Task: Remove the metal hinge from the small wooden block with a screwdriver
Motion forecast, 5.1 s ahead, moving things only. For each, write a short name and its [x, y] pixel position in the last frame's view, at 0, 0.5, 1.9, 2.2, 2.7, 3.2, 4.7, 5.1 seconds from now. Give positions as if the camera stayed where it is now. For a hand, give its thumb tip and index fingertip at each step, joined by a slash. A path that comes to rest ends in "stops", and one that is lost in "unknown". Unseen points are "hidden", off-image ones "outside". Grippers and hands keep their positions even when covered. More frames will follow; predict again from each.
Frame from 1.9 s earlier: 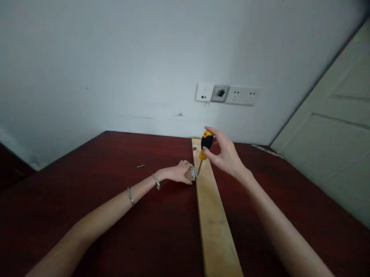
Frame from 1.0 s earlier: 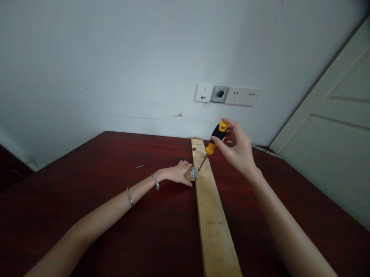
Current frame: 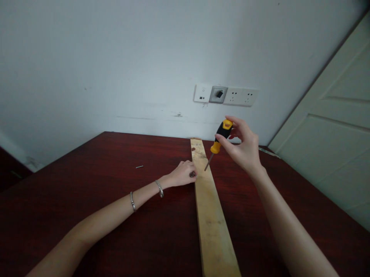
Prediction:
yellow and black screwdriver: [219, 142] [218, 141] [221, 140] [221, 140] [215, 143] [214, 145] [196, 140] [195, 142]
small wooden block with metal hinge: [191, 175] [191, 175] [191, 175] [191, 175] [191, 175] [191, 175] [183, 171] [183, 172]
silver screw: hidden hidden [177, 152] [142, 155] [121, 164] [122, 166] [117, 164] [117, 164]
left hand: [198, 178]/[196, 178] [197, 176]/[196, 179] [177, 149]/[177, 151] [142, 155]/[141, 156] [120, 164]/[119, 166] [122, 165]/[120, 166] [185, 187]/[188, 170] [185, 186]/[187, 171]
right hand: [219, 137]/[225, 118] [218, 137]/[224, 118] [220, 136]/[227, 116] [220, 136]/[227, 116] [214, 139]/[220, 118] [213, 140]/[218, 121] [196, 136]/[205, 119] [194, 138]/[198, 122]

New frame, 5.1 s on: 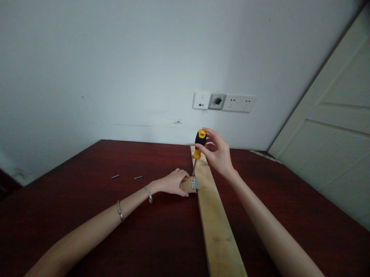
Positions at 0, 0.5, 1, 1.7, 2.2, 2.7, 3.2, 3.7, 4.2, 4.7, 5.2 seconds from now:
yellow and black screwdriver: [198, 150] [197, 151] [195, 153] [198, 150] [201, 141] [197, 137] [195, 139] [196, 136] [193, 138] stops
small wooden block with metal hinge: [188, 185] [188, 185] [189, 185] [186, 181] [182, 173] [181, 170] [180, 170] [180, 173] stops
left hand: [188, 198]/[190, 180] [188, 197]/[190, 180] [188, 198]/[191, 180] [185, 193]/[187, 175] [182, 184]/[185, 165] [182, 182]/[184, 163] [181, 182]/[183, 163] [180, 186]/[185, 166] stops
right hand: [197, 146]/[201, 130] [195, 148]/[198, 131] [193, 150]/[196, 133] [196, 147]/[200, 130] [204, 136]/[212, 117] [199, 132]/[203, 111] [193, 134]/[201, 113] [194, 132]/[204, 110] [191, 134]/[199, 114] [190, 135]/[196, 114] [189, 136]/[195, 116]

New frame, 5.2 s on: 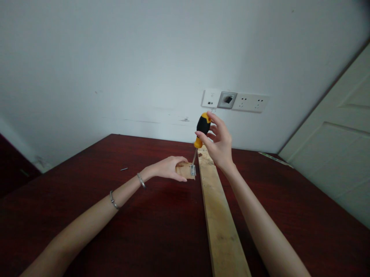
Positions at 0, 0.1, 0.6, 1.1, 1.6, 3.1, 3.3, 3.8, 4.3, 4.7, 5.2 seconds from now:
right hand: [198, 134]/[205, 114] [198, 134]/[204, 114] [193, 136]/[196, 117] [196, 134]/[198, 121] [194, 138]/[193, 121] [202, 134]/[201, 119] [199, 136]/[198, 120] [198, 137]/[195, 122] [197, 137]/[200, 122] [197, 137]/[199, 123] [198, 136]/[198, 120]

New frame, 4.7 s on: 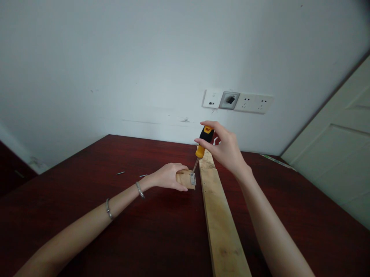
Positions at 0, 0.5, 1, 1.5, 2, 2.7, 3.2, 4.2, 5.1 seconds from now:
yellow and black screwdriver: [202, 147] [202, 147] [201, 146] [200, 146] [200, 145] [202, 143] [209, 152] [223, 169] [204, 167]
small wooden block with metal hinge: [186, 179] [187, 180] [187, 180] [188, 180] [188, 180] [187, 180] [182, 172] [184, 174] [185, 178]
silver screw: hidden hidden hidden hidden hidden [192, 173] [188, 166] [192, 168] [193, 171]
left hand: [188, 192]/[190, 173] [188, 193]/[191, 174] [189, 193]/[191, 175] [189, 193]/[192, 175] [190, 193]/[192, 175] [189, 193]/[191, 175] [183, 185]/[187, 167] [185, 189]/[191, 167] [187, 193]/[192, 171]
right hand: [199, 140]/[200, 125] [200, 139]/[200, 121] [200, 140]/[198, 120] [199, 140]/[197, 121] [197, 140]/[197, 121] [202, 137]/[203, 117] unknown

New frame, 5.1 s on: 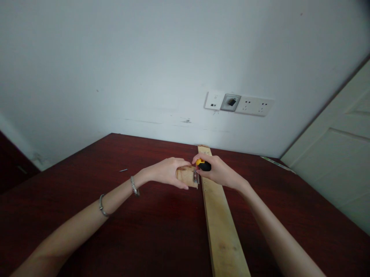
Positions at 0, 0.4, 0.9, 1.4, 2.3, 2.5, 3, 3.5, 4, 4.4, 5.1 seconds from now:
yellow and black screwdriver: [205, 166] [205, 166] [205, 166] [204, 166] [209, 163] [209, 163] [209, 164] [208, 165] [204, 168] [209, 166] [233, 169]
small wooden block with metal hinge: [187, 176] [188, 177] [188, 177] [188, 177] [192, 189] [191, 190] [187, 189] stops
silver screw: [194, 170] [195, 170] [198, 171] [196, 170] [206, 174] [207, 174] [205, 177] [202, 180] [198, 182] [189, 170] [112, 164]
left hand: [188, 191]/[194, 170] [189, 191]/[194, 171] [189, 190]/[194, 171] [189, 191]/[194, 171] [189, 202]/[195, 183] [188, 202]/[194, 183] [184, 203]/[191, 183] [187, 191]/[193, 176] [194, 178]/[196, 178] [186, 167]/[186, 167] [116, 163]/[115, 164]
right hand: [199, 170]/[193, 166] [199, 171]/[193, 165] [199, 172]/[193, 164] [199, 172]/[194, 165] [205, 169]/[199, 161] [205, 169]/[200, 161] [204, 170]/[199, 161] [203, 171]/[198, 162] [198, 176]/[193, 166] [200, 172]/[196, 164] [211, 159]/[211, 153]

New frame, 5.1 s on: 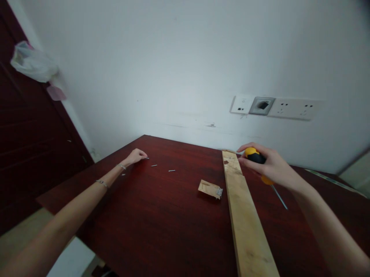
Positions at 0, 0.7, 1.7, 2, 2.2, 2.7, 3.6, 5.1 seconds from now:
yellow and black screwdriver: [263, 171] [257, 165] [251, 162] [254, 160] [253, 159] [251, 158] [246, 161] [240, 162]
small wooden block with metal hinge: [210, 189] [210, 189] [213, 188] [215, 185] [213, 182] [213, 185] [214, 187] [216, 189]
left hand: [148, 158]/[147, 159] [157, 156]/[157, 151] [212, 201]/[219, 179] [216, 198]/[223, 175] [215, 197]/[223, 178] [214, 200]/[222, 182] [215, 202]/[223, 184] [218, 203]/[222, 186]
right hand: [238, 159]/[238, 154] [250, 151]/[246, 137] [249, 153]/[257, 134] [252, 153]/[265, 131] [253, 152]/[268, 129] [250, 152]/[264, 127] [245, 156]/[256, 131] [234, 157]/[248, 138]

